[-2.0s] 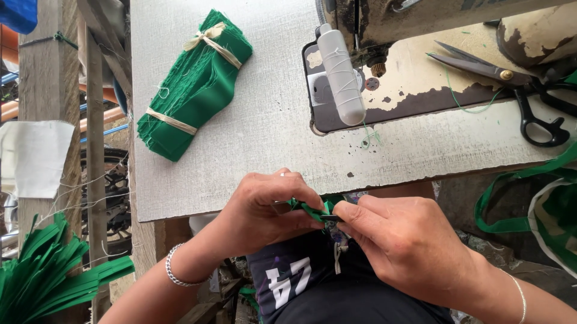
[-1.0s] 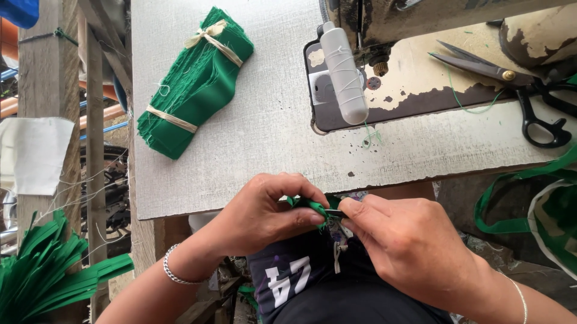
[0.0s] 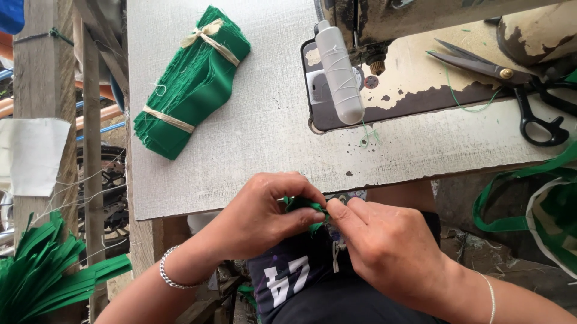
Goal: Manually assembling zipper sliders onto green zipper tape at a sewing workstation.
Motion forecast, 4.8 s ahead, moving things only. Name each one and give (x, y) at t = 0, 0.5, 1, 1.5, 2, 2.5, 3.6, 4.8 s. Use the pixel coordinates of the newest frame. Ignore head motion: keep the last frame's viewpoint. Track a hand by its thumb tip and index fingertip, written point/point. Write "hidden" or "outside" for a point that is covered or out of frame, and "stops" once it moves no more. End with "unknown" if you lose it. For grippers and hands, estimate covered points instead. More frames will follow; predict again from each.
green fabric zipper strip: (308, 207) (181, 141) (251, 136) (251, 133) (254, 133) (258, 134) stops
small blue thread snips: (328, 215) (390, 97) (393, 98) (393, 98) (393, 98) (393, 98) hidden (364, 126)
left hand: (324, 217)/(324, 211) (186, 88)/(191, 90) (336, 149)/(326, 123) (327, 139)/(327, 131) (333, 147)/(332, 148) (335, 136)/(333, 142) (330, 154)/(331, 150) (332, 132)/(331, 134)
right hand: (348, 221)/(329, 200) (390, 112)/(404, 77) (341, 142)/(343, 153) (345, 130)/(352, 141) (355, 123)/(354, 121) (345, 143)/(342, 141) (415, 125)/(411, 101) (349, 139)/(350, 141)

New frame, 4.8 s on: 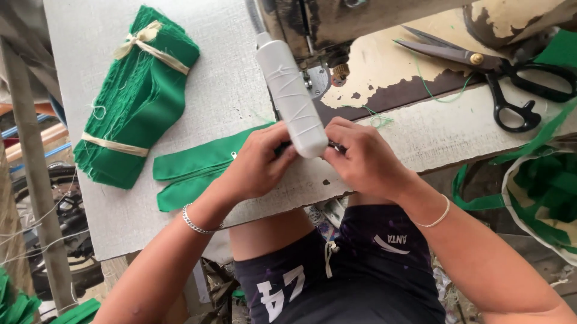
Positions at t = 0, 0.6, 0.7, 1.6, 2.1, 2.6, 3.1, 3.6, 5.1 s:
green fabric zipper strip: (221, 162) (240, 181) (241, 182) (195, 210) (187, 222) (185, 227) (198, 233) (174, 233) (211, 138)
small blue thread snips: (334, 146) (321, 145) (322, 145) (293, 211) (279, 226) (279, 236) (294, 249) (362, 116) (443, 82)
left hand: (303, 145)/(303, 147) (311, 148)/(309, 154) (312, 148)/(311, 154) (288, 193)/(288, 196) (289, 206)/(284, 210) (290, 207)/(286, 214) (297, 224)/(291, 230) (273, 198)/(272, 199) (304, 175)/(295, 154)
right hand: (323, 149)/(324, 151) (316, 154)/(316, 157) (317, 156)/(317, 158) (326, 194)/(305, 187) (314, 199)/(295, 190) (305, 205)/(303, 202) (300, 231)/(309, 223) (334, 139)/(346, 99) (289, 116)/(293, 81)

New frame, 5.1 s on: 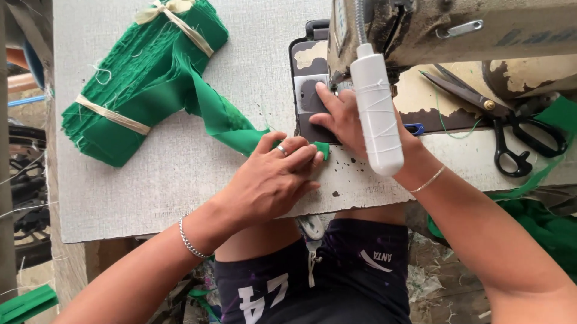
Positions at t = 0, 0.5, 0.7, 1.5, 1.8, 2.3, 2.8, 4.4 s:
green fabric zipper strip: (233, 128) (228, 126) (233, 128) (241, 99) (243, 98) (243, 90) (245, 91) (257, 93)
left hand: (322, 182)/(315, 159) (305, 166)/(317, 154) (307, 168)/(318, 153) (326, 145)/(330, 118) (328, 148)/(329, 122) (327, 137)/(327, 108) (330, 140)/(333, 105) (322, 139)/(327, 126)
right hand: (311, 121)/(321, 87) (362, 109)/(354, 99) (342, 103)/(345, 104) (338, 137)/(337, 117) (345, 145)/(342, 117) (340, 137)/(340, 104) (343, 138)/(342, 108) unknown

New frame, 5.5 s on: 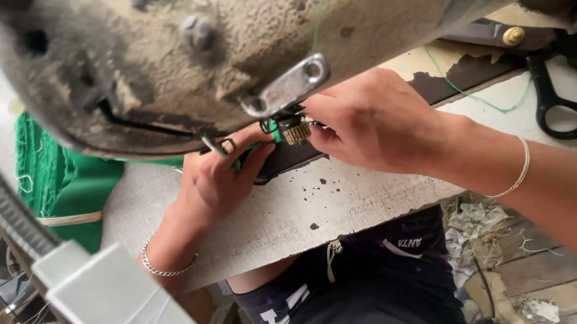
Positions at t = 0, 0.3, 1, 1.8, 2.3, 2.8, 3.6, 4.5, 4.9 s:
green fabric zipper strip: (171, 162) (240, 166) (257, 139) (189, 166) (187, 166) (185, 164) (181, 167) (153, 149) (146, 151)
small blue thread snips: (316, 123) hidden hidden hidden hidden hidden hidden hidden (370, 92)
left hand: (265, 147)/(266, 137) (263, 153)/(261, 143) (263, 152)/(267, 146) (263, 150)/(268, 148) (262, 150)/(270, 144) (267, 149)/(277, 142) (262, 147)/(274, 144) (266, 143)/(267, 138) (267, 142)/(263, 149)
right hand: (317, 122)/(341, 128) (316, 119)/(341, 133) (318, 126)/(338, 135) (321, 129)/(333, 146) (320, 131)/(333, 148) (316, 129)/(329, 140) (317, 125)/(325, 149) (337, 71)/(380, 98) (328, 108)/(318, 118)

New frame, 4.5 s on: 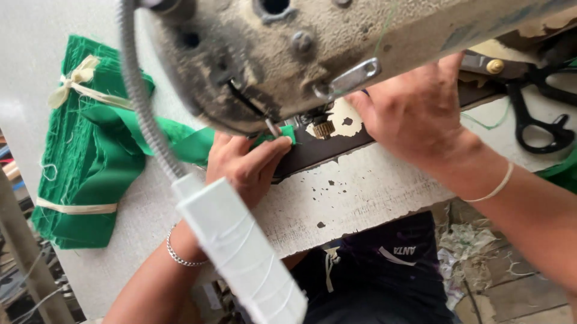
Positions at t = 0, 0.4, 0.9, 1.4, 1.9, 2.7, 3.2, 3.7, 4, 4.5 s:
green fabric zipper strip: (185, 144) (176, 146) (198, 138) (198, 136) (197, 134) (189, 129) (184, 126) (170, 137) (286, 191) (277, 195)
small blue thread snips: hidden (380, 104) (367, 112) (352, 121) (336, 131) stops
left hand: (285, 145)/(285, 141) (287, 143)/(282, 150) (295, 130)/(285, 137) (288, 118)/(277, 130) (281, 144)/(278, 136) (279, 114)/(263, 133) (276, 107)/(259, 126) (261, 130)/(256, 138) (287, 154)/(295, 153) (294, 164)/(282, 141)
right hand: (349, 88)/(385, 113) (340, 119)/(330, 126) (305, 144)/(297, 123) (306, 132)/(298, 117) (309, 141)/(294, 124) (314, 135)/(312, 118) unknown

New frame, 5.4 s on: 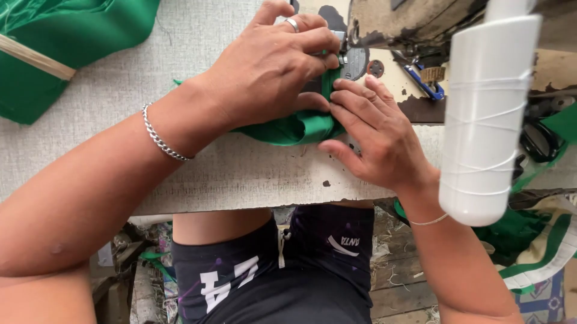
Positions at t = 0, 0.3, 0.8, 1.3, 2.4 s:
green fabric zipper strip: (298, 129) (300, 120) (298, 116) (384, 63) (438, 87)
left hand: (330, 114)/(328, 67) (328, 103)/(329, 61) (317, 84)/(330, 62) (308, 82)/(331, 72) (321, 90)/(333, 66)
right hand: (319, 143)/(325, 103) (321, 135)/(329, 96) (316, 159)/(322, 123) (342, 112)/(356, 72) (336, 107)/(346, 71)

